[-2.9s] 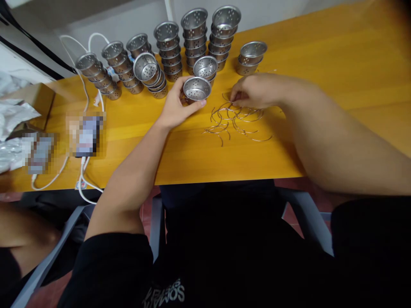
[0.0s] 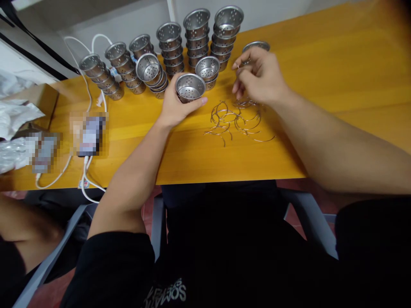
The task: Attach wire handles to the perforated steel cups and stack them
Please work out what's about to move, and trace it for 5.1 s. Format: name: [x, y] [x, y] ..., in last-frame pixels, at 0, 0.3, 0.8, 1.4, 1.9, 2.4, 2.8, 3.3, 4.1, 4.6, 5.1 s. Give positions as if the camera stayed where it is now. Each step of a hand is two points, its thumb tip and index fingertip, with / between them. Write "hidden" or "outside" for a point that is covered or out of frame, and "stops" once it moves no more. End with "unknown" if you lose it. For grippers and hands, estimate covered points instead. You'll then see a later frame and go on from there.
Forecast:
perforated steel cup: [190, 88] [191, 84] [192, 90] [202, 100] [200, 95] [204, 95] [205, 96] [199, 96] [201, 97] [199, 94] [199, 93]
curved wire handle: [239, 70] [236, 61] [226, 72] [213, 87] [217, 73] [211, 84] [209, 87] [208, 95] [206, 99] [202, 97] hidden
left hand: [203, 105]/[193, 77] [201, 100]/[193, 73] [203, 109]/[194, 79] [209, 121]/[207, 90] [210, 112]/[200, 81] [219, 110]/[208, 77] [214, 112]/[205, 84] [206, 107]/[206, 89] [212, 116]/[206, 86] [209, 109]/[201, 80] [209, 107]/[200, 79]
right hand: [228, 76]/[227, 69] [231, 77]/[225, 75] [219, 77]/[218, 79] [207, 94]/[210, 96] [209, 80]/[218, 78] [200, 89]/[211, 91] [200, 88]/[207, 91] [206, 102]/[207, 96] [199, 106]/[212, 95] [208, 103]/[205, 99] [206, 105]/[205, 96]

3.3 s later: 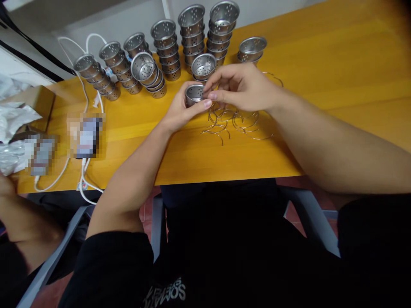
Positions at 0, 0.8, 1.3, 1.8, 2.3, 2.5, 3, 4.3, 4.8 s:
perforated steel cup: [195, 95] [197, 96] [195, 93] [195, 92] [210, 47] [203, 54] [202, 61] [173, 69] [173, 69]
left hand: [202, 106]/[203, 88] [209, 115]/[202, 85] [206, 108]/[197, 79] [206, 106]/[196, 78] [199, 98]/[187, 72] [199, 99]/[187, 73] [204, 96]/[195, 79] [211, 119]/[204, 111] [210, 119]/[204, 111]
right hand: [201, 102]/[203, 94] [194, 105]/[208, 94] [204, 102]/[201, 98] [203, 104]/[201, 95] [218, 66]/[215, 60] [211, 72]/[208, 65] [203, 85]/[204, 58] [253, 64]/[250, 56] [253, 61]/[263, 51]

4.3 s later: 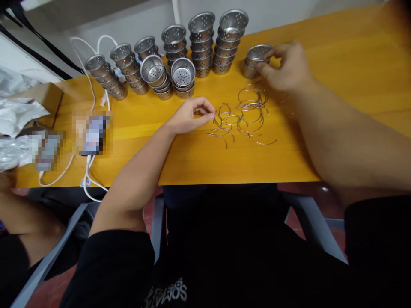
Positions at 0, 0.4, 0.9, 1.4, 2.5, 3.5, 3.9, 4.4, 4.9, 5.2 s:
perforated steel cup: [258, 56] [265, 52] [221, 80] [205, 98] [204, 94] [201, 87] [200, 93] [198, 90] [199, 90] [203, 92]
curved wire handle: hidden hidden hidden hidden hidden [235, 103] [233, 101] [241, 89] [235, 86] [217, 84]
left hand: [216, 122]/[210, 114] [216, 121]/[210, 114] [210, 112]/[206, 80] [207, 121]/[205, 88] [204, 117]/[202, 87] [210, 98]/[201, 67] [209, 109]/[200, 79] [206, 103]/[197, 65] [206, 103]/[195, 70] [206, 112]/[199, 79]
right hand: [259, 70]/[257, 63] [259, 67]/[270, 58] [222, 95]/[232, 89] unknown

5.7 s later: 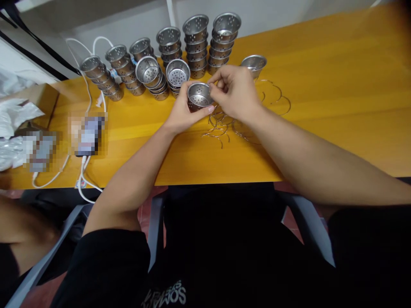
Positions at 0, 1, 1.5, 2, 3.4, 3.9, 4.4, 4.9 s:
perforated steel cup: [178, 73] [178, 73] [178, 73] [178, 73] [178, 72] [184, 77] [186, 81] [200, 89]
short stack of perforated steel cups: [176, 88] [176, 88] [176, 88] [176, 88] [182, 88] [188, 92] [186, 93] [198, 100]
perforated steel cup: [200, 97] [199, 98] [199, 98] [199, 97] [215, 69] [212, 72] [213, 71] [211, 61]
curved wire handle: [209, 86] [206, 100] [204, 102] [202, 100] hidden hidden hidden hidden
left hand: [207, 113]/[201, 81] [206, 117]/[204, 88] [208, 115]/[204, 89] [206, 115]/[200, 88] [196, 90]/[187, 73] [190, 94]/[187, 92] [196, 97]/[175, 62] [208, 106]/[198, 81]
right hand: [194, 90]/[208, 91] [202, 104]/[211, 97] [201, 107]/[210, 98] [196, 102]/[205, 90] [204, 89]/[213, 83] [202, 92]/[213, 86] [201, 91]/[213, 86] [200, 86]/[209, 77]

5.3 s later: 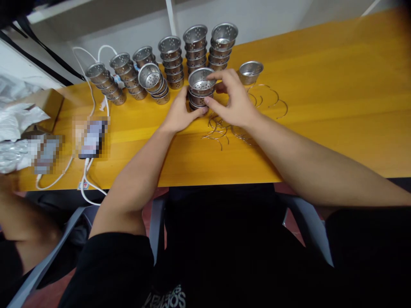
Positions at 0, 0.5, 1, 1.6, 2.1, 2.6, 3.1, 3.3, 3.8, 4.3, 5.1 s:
short stack of perforated steel cups: [198, 100] [197, 99] [191, 96] [185, 93] [181, 91] stops
perforated steel cup: [202, 82] [201, 81] [194, 81] [187, 82] [179, 77] stops
perforated steel cup: [250, 73] [250, 73] [250, 73] [250, 73] [250, 73] [250, 73] [250, 74] [247, 62] [199, 105] stops
right hand: [195, 103]/[200, 84] [196, 98]/[199, 78] [198, 100]/[201, 78] [199, 96]/[203, 80] [197, 101]/[196, 83] [214, 87]/[210, 80] [250, 81]/[251, 79] [247, 73]/[244, 71] [205, 113]/[197, 98] [236, 109]/[233, 110] [232, 96]/[227, 98]

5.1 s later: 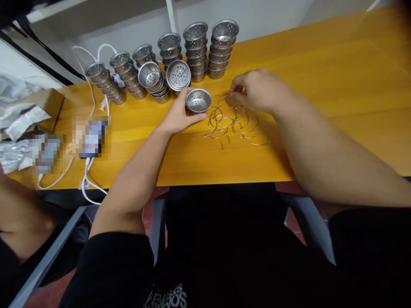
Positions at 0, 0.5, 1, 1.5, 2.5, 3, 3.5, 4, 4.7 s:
perforated steel cup: [198, 102] [199, 101] [195, 98] [205, 104] [200, 104] [202, 104] [197, 99] [198, 99] [214, 79]
curved wire handle: [228, 95] [226, 97] [220, 90] [210, 95] [207, 102] [204, 104] hidden hidden hidden
left hand: [212, 115]/[202, 91] [214, 114]/[203, 88] [205, 116]/[195, 89] [211, 123]/[204, 94] [207, 116]/[205, 95] [212, 120]/[206, 95] [206, 115]/[198, 90] [207, 115]/[201, 87] [209, 112]/[200, 99]
right hand: [232, 95]/[228, 97] [230, 96]/[226, 99] [218, 97]/[220, 92] [199, 98]/[210, 98] [202, 108]/[212, 101] [202, 107]/[212, 101] [201, 102]/[206, 97] [200, 120]/[198, 110] [211, 94]/[219, 90]

